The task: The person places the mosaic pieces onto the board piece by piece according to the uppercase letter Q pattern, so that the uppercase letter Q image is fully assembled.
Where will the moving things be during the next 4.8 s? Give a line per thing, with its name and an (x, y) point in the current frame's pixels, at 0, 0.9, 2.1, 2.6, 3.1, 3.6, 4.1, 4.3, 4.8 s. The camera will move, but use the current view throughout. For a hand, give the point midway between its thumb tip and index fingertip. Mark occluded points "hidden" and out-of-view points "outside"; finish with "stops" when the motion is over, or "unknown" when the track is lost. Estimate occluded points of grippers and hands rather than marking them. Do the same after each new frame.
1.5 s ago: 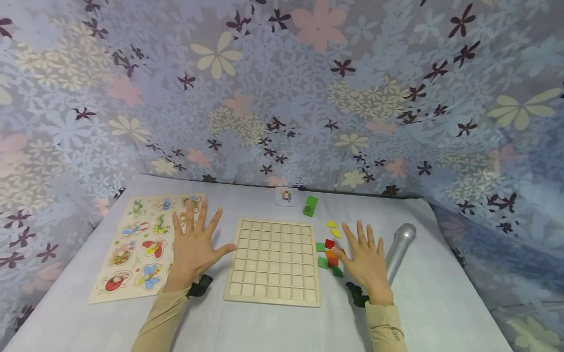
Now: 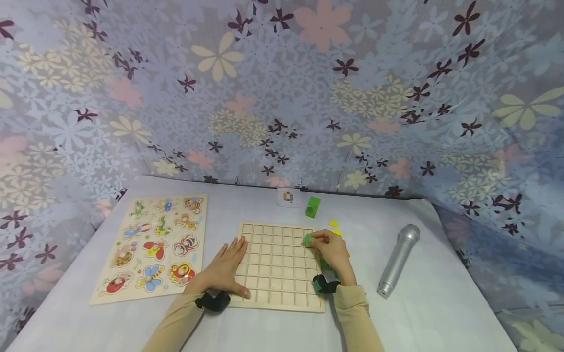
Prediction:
green square tile: (308, 240) (288, 251) stops
yellow quarter-circle tile: (337, 232) (337, 232) (337, 232) (325, 228) (331, 228) (294, 238) (287, 241) stops
right hand: (317, 237) (308, 241) (339, 227) (331, 228) (332, 230) (302, 237) (299, 236) (316, 223) (337, 218)

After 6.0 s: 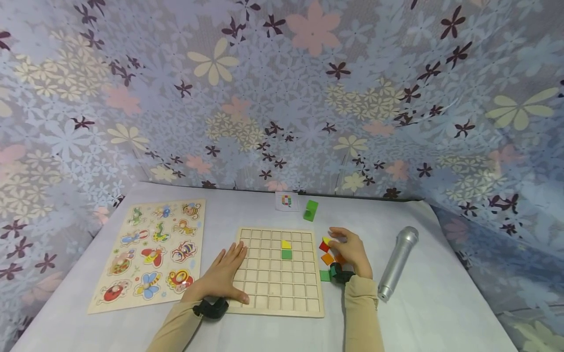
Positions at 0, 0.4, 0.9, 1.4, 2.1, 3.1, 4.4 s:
yellow quarter-circle tile: (326, 240) (320, 243) (324, 237) (279, 235) (265, 243) stops
red square tile: (324, 247) (324, 247) (324, 247) (324, 247) (324, 247) (324, 247) (303, 235)
right hand: (336, 234) (329, 238) (328, 235) (288, 232) (273, 239) (333, 238) (312, 230)

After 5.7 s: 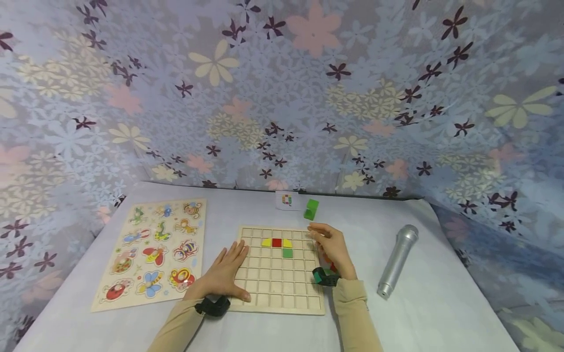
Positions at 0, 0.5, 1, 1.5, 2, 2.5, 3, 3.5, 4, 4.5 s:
orange square tile: (328, 257) (328, 257) (331, 253) (315, 242) (275, 246) (265, 252) stops
orange square tile: (339, 256) (339, 256) (339, 256) (339, 256) (339, 256) (339, 256) (339, 256) (339, 256) (338, 248) (310, 242)
right hand: (317, 228) (337, 249) (335, 250) (322, 237) (284, 240) (273, 247) (304, 233) (337, 251) (337, 248) (315, 239)

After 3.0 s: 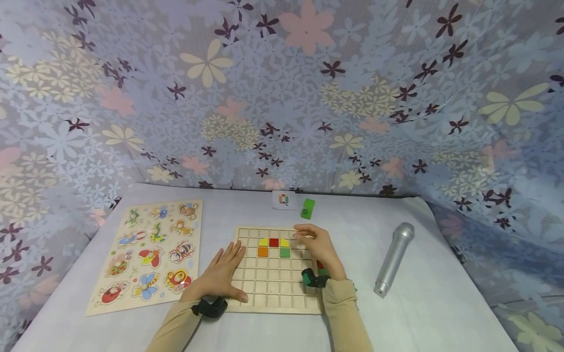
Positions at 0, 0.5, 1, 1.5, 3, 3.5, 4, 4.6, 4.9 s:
orange square tile: (329, 256) (329, 256) (332, 249) (305, 242) (263, 262) stops
green quarter-circle tile: (336, 277) (336, 277) hidden hidden hidden (337, 276) (329, 250) (328, 255) (328, 255)
blue semicircle tile: hidden hidden hidden hidden hidden (348, 279) (338, 253) stops
right hand: (301, 233) (334, 250) (334, 247) (312, 239) (322, 247) (345, 272) (333, 249) (326, 259) (325, 259)

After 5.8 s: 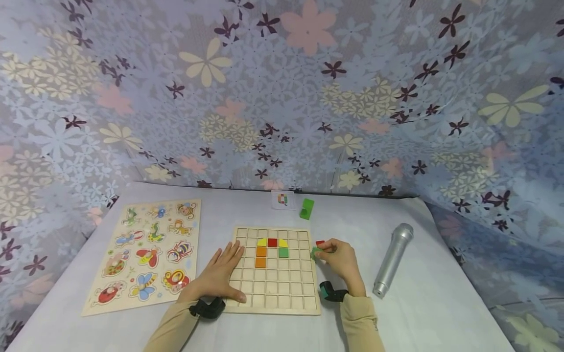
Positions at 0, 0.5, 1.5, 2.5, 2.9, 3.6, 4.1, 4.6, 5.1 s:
green square tile: (316, 252) (283, 263) stops
red square tile: (320, 243) (320, 243) (320, 243) (309, 250) (276, 268) (272, 274) stops
green quarter-circle tile: (327, 257) (327, 257) (327, 257) (327, 257) (327, 257) (323, 259) (321, 260) (323, 255) (314, 261)
right hand: (322, 251) (292, 260) (339, 241) (316, 244) (285, 264) (307, 249) (330, 260) (331, 254) (320, 254)

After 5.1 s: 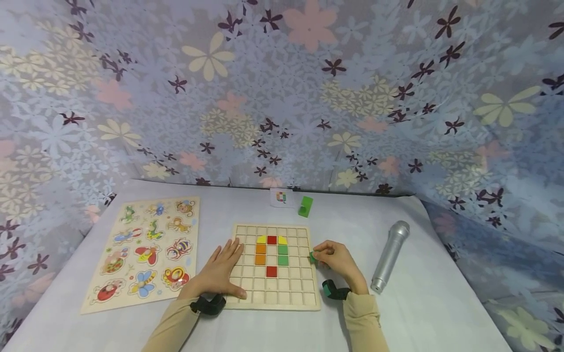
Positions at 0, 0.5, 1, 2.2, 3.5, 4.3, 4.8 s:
green quarter-circle tile: (313, 258) (289, 273) (282, 271) (283, 272) (283, 272) hidden hidden
green quarter-circle tile: (329, 261) (329, 261) (329, 261) (319, 252) (285, 258) (264, 269) (263, 272)
right hand: (319, 252) (296, 265) (294, 263) (322, 252) (288, 254) (268, 266) (267, 264)

